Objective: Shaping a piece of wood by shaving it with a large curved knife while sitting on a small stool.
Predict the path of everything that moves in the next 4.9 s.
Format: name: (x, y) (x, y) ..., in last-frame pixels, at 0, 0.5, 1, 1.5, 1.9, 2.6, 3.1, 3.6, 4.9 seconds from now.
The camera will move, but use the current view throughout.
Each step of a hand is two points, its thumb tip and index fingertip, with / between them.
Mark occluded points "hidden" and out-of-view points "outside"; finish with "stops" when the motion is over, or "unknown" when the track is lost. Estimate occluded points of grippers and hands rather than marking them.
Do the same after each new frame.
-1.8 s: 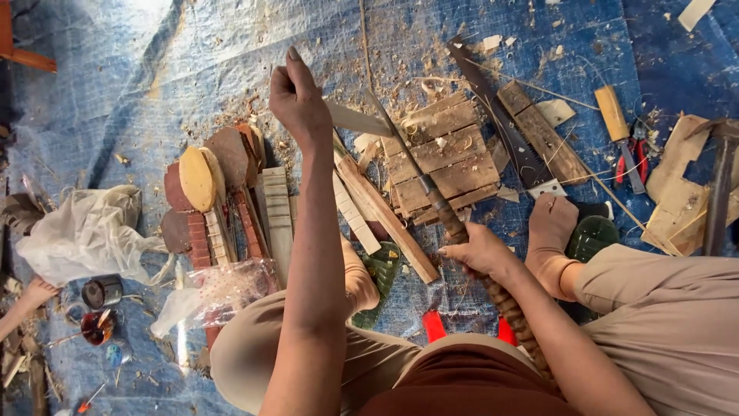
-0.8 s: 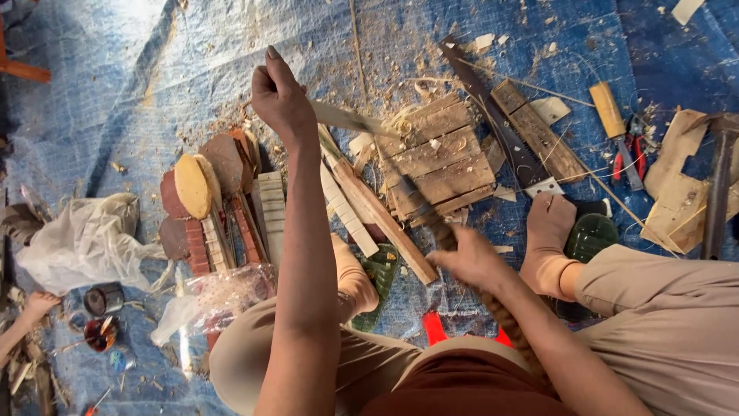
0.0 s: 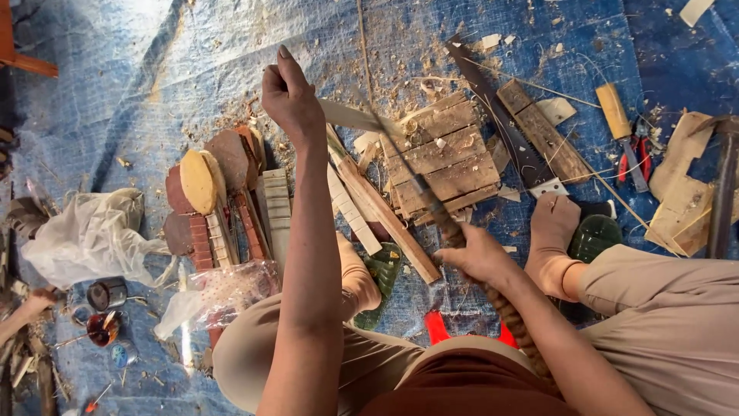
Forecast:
left hand: (284, 55)/(294, 92) (291, 55)/(297, 93) (295, 56)/(306, 90) (291, 57)/(303, 89) (297, 57)/(305, 91) (297, 53)/(319, 56) (293, 60)/(309, 54) (303, 62)/(322, 60) (299, 67)/(317, 69)

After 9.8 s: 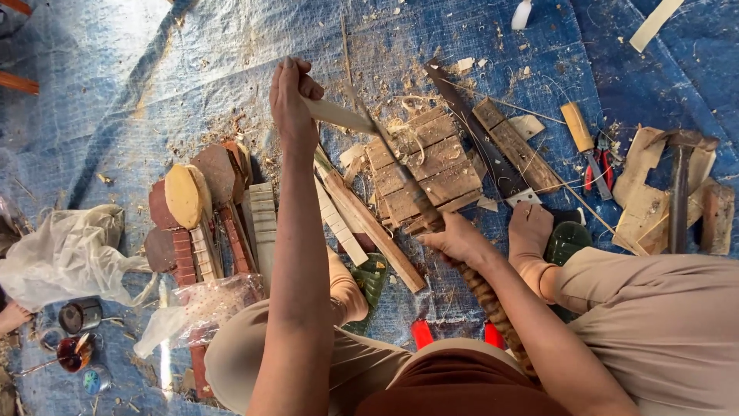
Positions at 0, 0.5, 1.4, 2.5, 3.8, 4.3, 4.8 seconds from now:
large curved knife with long ridged handle: (430, 213) (435, 214) (419, 213) (447, 216) (537, 173) stops
pale flat wood strip: (338, 116) (343, 118) (345, 121) (349, 125) hidden hidden (288, 175)
left hand: (291, 63)/(307, 66) (300, 67)/(316, 73) (299, 66)/(319, 74) (297, 73)/(316, 81) unknown
right hand: (418, 240)/(428, 232) (425, 240)/(437, 233) (413, 248)/(425, 237) (435, 239)/(440, 237) (479, 160)/(489, 164) (460, 178)/(472, 170) (501, 188)/(520, 164)

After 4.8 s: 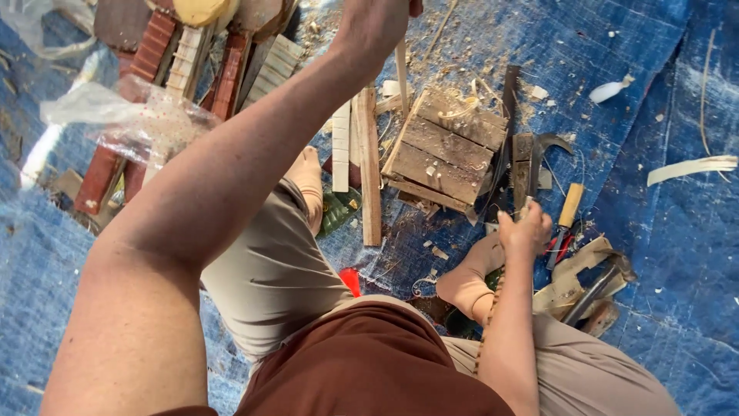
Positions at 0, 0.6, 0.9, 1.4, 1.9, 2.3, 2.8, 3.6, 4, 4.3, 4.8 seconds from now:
large curved knife with long ridged handle: (527, 217) (466, 206) (435, 202) stops
pale flat wood strip: (402, 64) (443, 57) (447, 67) (449, 68) (472, 69) (477, 72) (480, 75) (472, 69) (481, 74) (478, 71) (453, 67)
left hand: outside/(413, 3) outside outside outside/(437, 6) outside outside/(469, 3) outside/(477, 5) outside/(468, 1) outside/(493, 7) outside outside
right hand: (503, 213)/(528, 205) (452, 230)/(462, 224) (434, 229)/(436, 218) (430, 220)/(440, 222) (432, 220)/(442, 222) (430, 230)/(439, 230) (426, 233)/(437, 233) (431, 223)/(437, 222) (430, 225)/(438, 222) (434, 222)/(442, 222) (428, 228)/(439, 230)

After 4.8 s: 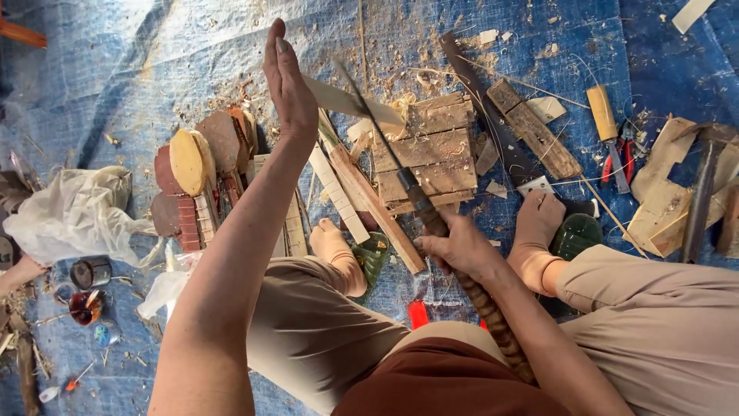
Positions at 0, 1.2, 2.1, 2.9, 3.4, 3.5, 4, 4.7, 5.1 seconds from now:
large curved knife with long ridged handle: (425, 208) (416, 217) (429, 211) (429, 204) (428, 203) (438, 206) (444, 208) (449, 216) (450, 213)
pale flat wood strip: (346, 103) (356, 106) (358, 101) (341, 98) (350, 97) (343, 101) (340, 104) (382, 102) (373, 104)
left hand: (281, 50)/(278, 22) (291, 54)/(288, 25) (307, 44)/(310, 10) (300, 62)/(313, 72) (302, 55)/(318, 59) (295, 54)/(296, 35) (274, 53)/(270, 23) (378, 87)/(377, 77) (359, 66)/(346, 68)
right hand: (416, 242)/(429, 237) (414, 259)/(420, 248) (422, 249)/(431, 239) (420, 241)/(430, 235) (420, 245)/(430, 239) (427, 237)/(438, 234) (431, 236)/(440, 232) stops

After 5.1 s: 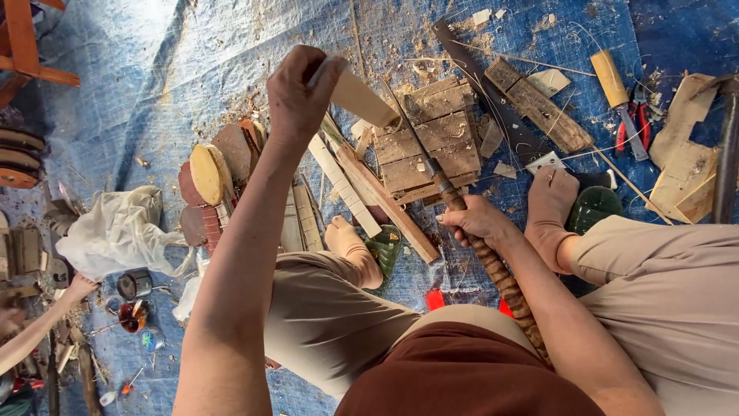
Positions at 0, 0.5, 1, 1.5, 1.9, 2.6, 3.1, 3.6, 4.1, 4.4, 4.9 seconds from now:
large curved knife with long ridged handle: (453, 199) (420, 199) (426, 199) (420, 191) (439, 188) (428, 189) (435, 191) (409, 195) (419, 192) (420, 188) (428, 188)
pale flat wood strip: (358, 98) (331, 107) (320, 102) (334, 93) (337, 89) (338, 90) (334, 92) (336, 99) (349, 93) (341, 92) (335, 87)
left hand: (340, 64)/(328, 67) (266, 71)/(283, 80) (264, 70)/(275, 80) (279, 58)/(294, 73) (288, 53)/(300, 67) (280, 55)/(295, 68) (280, 59)/(294, 72) (269, 68)/(285, 77) (283, 70)/(293, 84) (287, 58)/(296, 74) (282, 53)/(299, 62)
right hand: (439, 220)/(450, 219) (414, 228)/(424, 220) (416, 226)/(431, 221) (415, 226)/(423, 217) (428, 215)/(439, 210) (420, 222)/(428, 216) (425, 218)/(435, 213) (405, 232)/(412, 225) (413, 225)/(424, 220) (412, 223)/(422, 217) (419, 223)/(430, 219)

